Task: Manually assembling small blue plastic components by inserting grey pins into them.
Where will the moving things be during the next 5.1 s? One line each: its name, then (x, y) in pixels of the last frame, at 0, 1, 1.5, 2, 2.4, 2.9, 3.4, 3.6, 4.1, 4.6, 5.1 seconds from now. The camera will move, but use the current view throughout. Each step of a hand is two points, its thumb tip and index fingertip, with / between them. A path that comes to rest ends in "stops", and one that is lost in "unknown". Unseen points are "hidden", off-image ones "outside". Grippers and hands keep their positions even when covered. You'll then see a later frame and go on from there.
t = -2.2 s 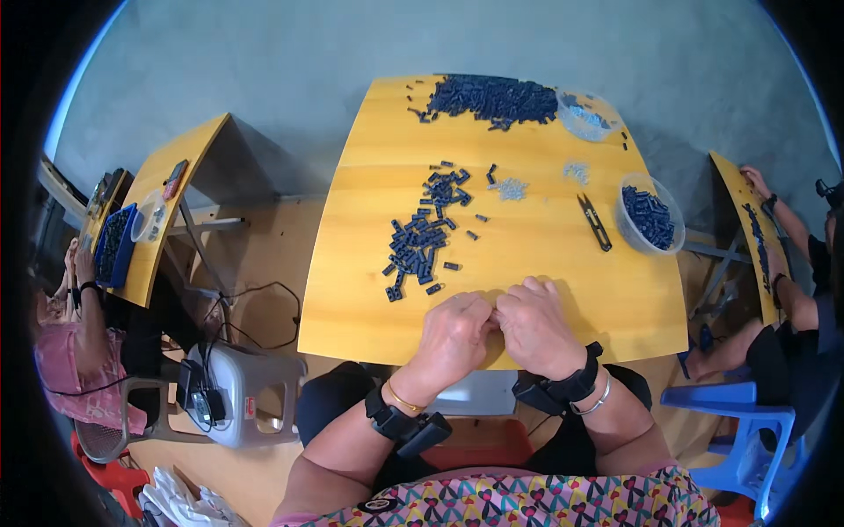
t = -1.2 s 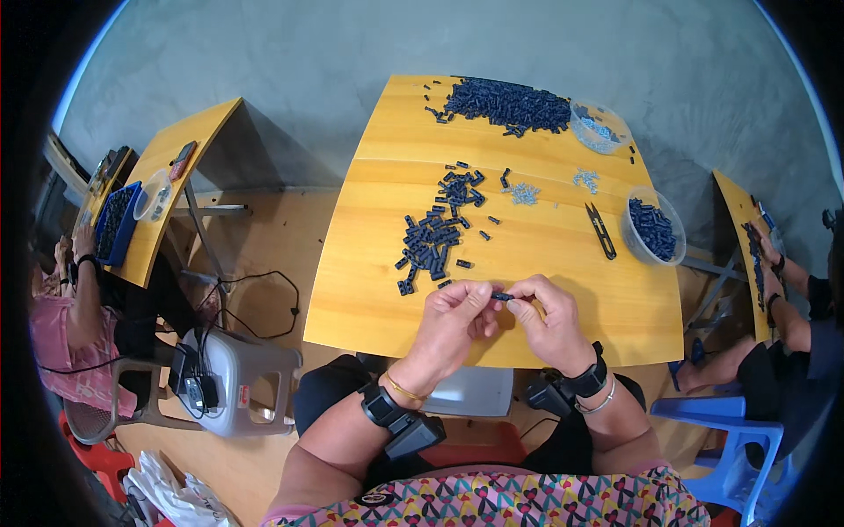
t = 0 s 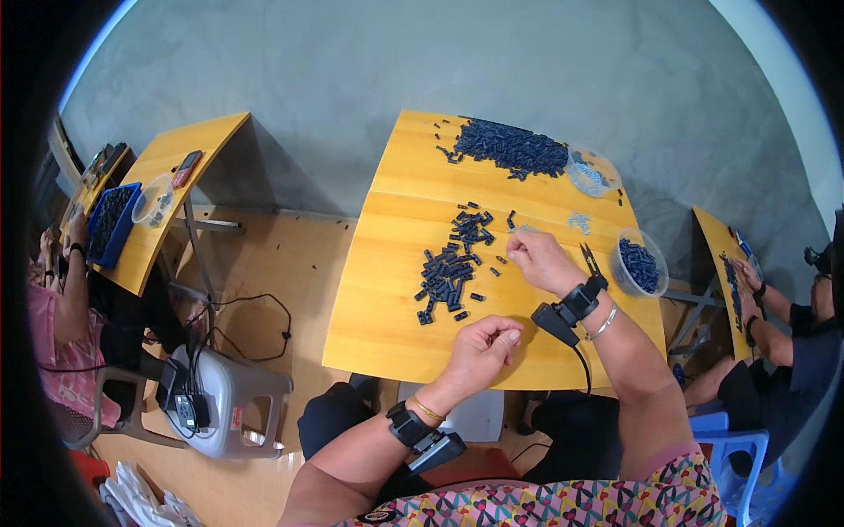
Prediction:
dark blue plastic housing: (477, 296) (476, 301) (501, 300) (504, 319) (503, 320) (501, 320) (506, 318) stops
left hand: (514, 337)/(520, 332) (538, 389)/(537, 386) (524, 354)/(526, 359) (498, 323)/(508, 310) (497, 325)/(507, 316) (496, 325)/(506, 319) (500, 325)/(509, 319) (497, 328)/(505, 318) (500, 331)/(509, 322) stops
right hand: (512, 256)/(514, 254) (484, 302)/(480, 297) (505, 307)/(504, 301) (511, 323)/(509, 319) (516, 316)/(515, 311) (544, 258)/(547, 254) (553, 250)/(557, 246) (541, 280)/(542, 275) (526, 323)/(526, 314) (524, 326)/(523, 318) (519, 328)/(520, 319)

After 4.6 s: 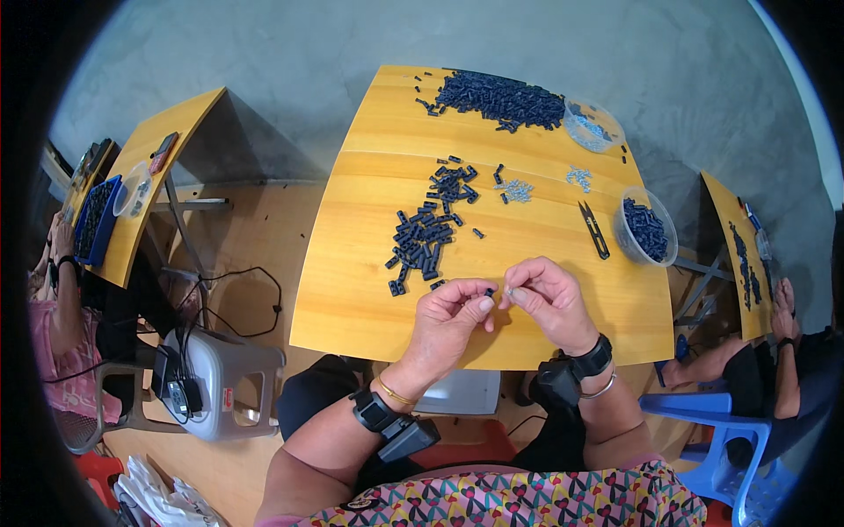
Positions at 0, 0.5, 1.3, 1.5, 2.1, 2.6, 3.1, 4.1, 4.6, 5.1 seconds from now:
dark blue plastic housing: (489, 292) (491, 293) (490, 296) (490, 296) (489, 295) (491, 296) (494, 299) (500, 303) (503, 305) (479, 285)
left hand: (487, 305)/(494, 290) (485, 306)/(493, 291) (487, 303)/(495, 301) (489, 305)/(496, 303) (487, 305)/(497, 290) (486, 307)/(488, 293) (488, 308)/(491, 299) (481, 301)/(486, 296) (496, 310)/(503, 308) (470, 287)/(478, 281)
right hand: (512, 297)/(511, 288) (506, 299)/(507, 288) (503, 305)/(499, 295) (504, 306)/(498, 296) (511, 292)/(502, 290) (513, 296)/(510, 288) (517, 309)/(509, 296) (506, 318)/(494, 302) (504, 250)/(506, 241) (498, 239)/(499, 235)

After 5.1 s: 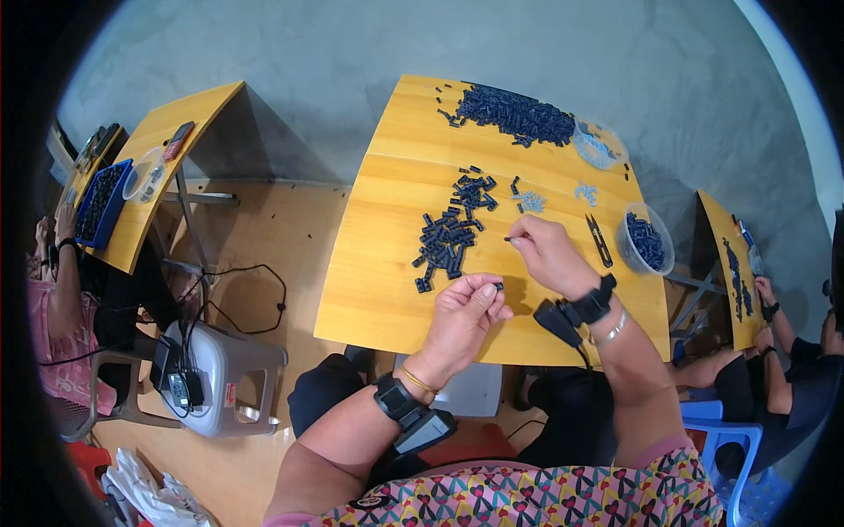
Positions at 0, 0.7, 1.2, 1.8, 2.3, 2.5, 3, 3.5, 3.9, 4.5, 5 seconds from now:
dark blue plastic housing: (498, 286) (504, 294) (507, 298) (515, 314) (507, 301) (505, 299) (506, 299) (521, 316) hidden hidden hidden
slim dark blue plastic insert: (508, 238) (522, 295) (519, 298) (520, 313) (515, 303) (515, 301) (517, 305) hidden hidden hidden hidden
left hand: (490, 287)/(498, 282) (494, 294)/(502, 289) (499, 299)/(507, 293) (505, 310)/(510, 308) (500, 301)/(508, 297) (495, 299)/(505, 295) (503, 305)/(510, 298) (513, 322)/(519, 315) (510, 323)/(517, 316) (511, 325)/(514, 318) (510, 325)/(513, 326)
right hand: (515, 245)/(516, 242) (522, 301)/(525, 295) (520, 307)/(526, 303) (520, 318)/(528, 316) (515, 309)/(517, 307) (524, 306)/(523, 301) (521, 312)/(524, 308) (528, 320)/(531, 321) (526, 316)/(533, 319) (522, 317)/(529, 320) (523, 322)/(528, 326)

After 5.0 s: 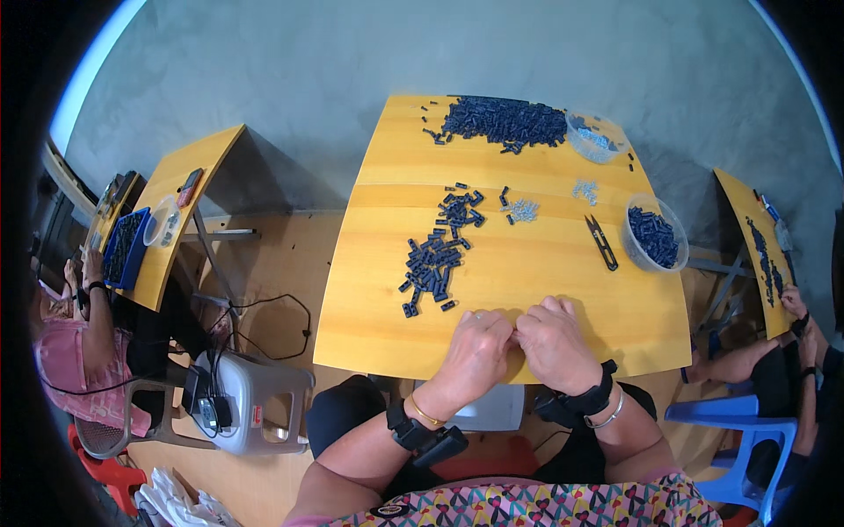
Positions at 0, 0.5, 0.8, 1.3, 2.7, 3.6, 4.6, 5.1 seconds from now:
dark blue plastic housing: hidden hidden hidden hidden (509, 311) hidden hidden (495, 301)
left hand: (505, 342)/(507, 344) (504, 342)/(504, 344) (506, 344)/(507, 344) (501, 345)/(505, 345) (497, 310)/(505, 308) (512, 318)/(517, 314) (509, 316)/(516, 311) (487, 305)/(500, 297)
right hand: (517, 338)/(524, 343) (519, 340)/(523, 344) (517, 341)/(524, 346) (513, 339)/(521, 344) (520, 318)/(521, 310) (531, 228)/(535, 224) (504, 238)/(505, 233) (505, 305)/(496, 295)

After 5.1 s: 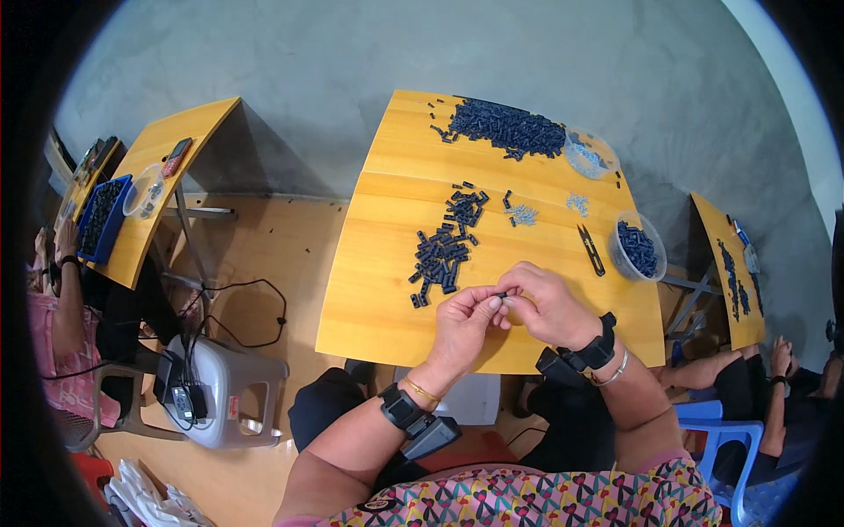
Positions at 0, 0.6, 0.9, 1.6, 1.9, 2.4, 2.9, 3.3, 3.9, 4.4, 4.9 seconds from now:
tiny grey pin: hidden hidden hidden hidden hidden hidden (537, 242) (523, 288) (512, 296) (508, 303) (500, 292)
right hand: (511, 301)/(504, 291) (510, 298)/(508, 289) (510, 299)/(508, 290) (515, 299)/(515, 297) (551, 230)/(550, 229) (539, 220)/(538, 214) (539, 249)/(539, 246) (527, 291)/(527, 284) (522, 305)/(521, 296) (518, 308)/(516, 298) (510, 294)/(512, 289)

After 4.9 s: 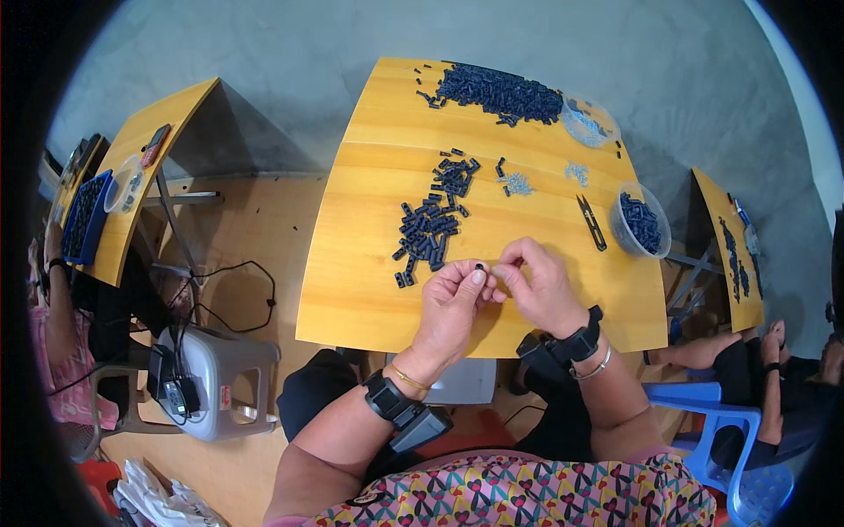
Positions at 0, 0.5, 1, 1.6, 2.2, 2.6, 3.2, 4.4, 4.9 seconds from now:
dark blue plastic housing: (479, 267) (471, 271) (514, 298) (499, 280) (496, 277) (497, 279) (498, 282) (497, 280) (496, 289)
tiny grey pin: (493, 267) (486, 256) (480, 247) (515, 248) (515, 271) (515, 276) (509, 282) hidden hidden
left hand: (479, 273)/(489, 276) (462, 273)/(476, 280) (505, 299)/(513, 300) (499, 291)/(508, 286) (494, 286)/(501, 278) (493, 289)/(500, 278) (491, 290)/(500, 282) (484, 284)/(497, 281) (489, 290)/(499, 288)
right hand: (504, 270)/(506, 264) (537, 273)/(539, 270) (496, 248)/(495, 236) (514, 254)/(511, 248) (518, 273)/(514, 268) (516, 280)/(517, 273) (517, 285)/(516, 279) (518, 288)/(509, 277) (516, 318)/(502, 292)

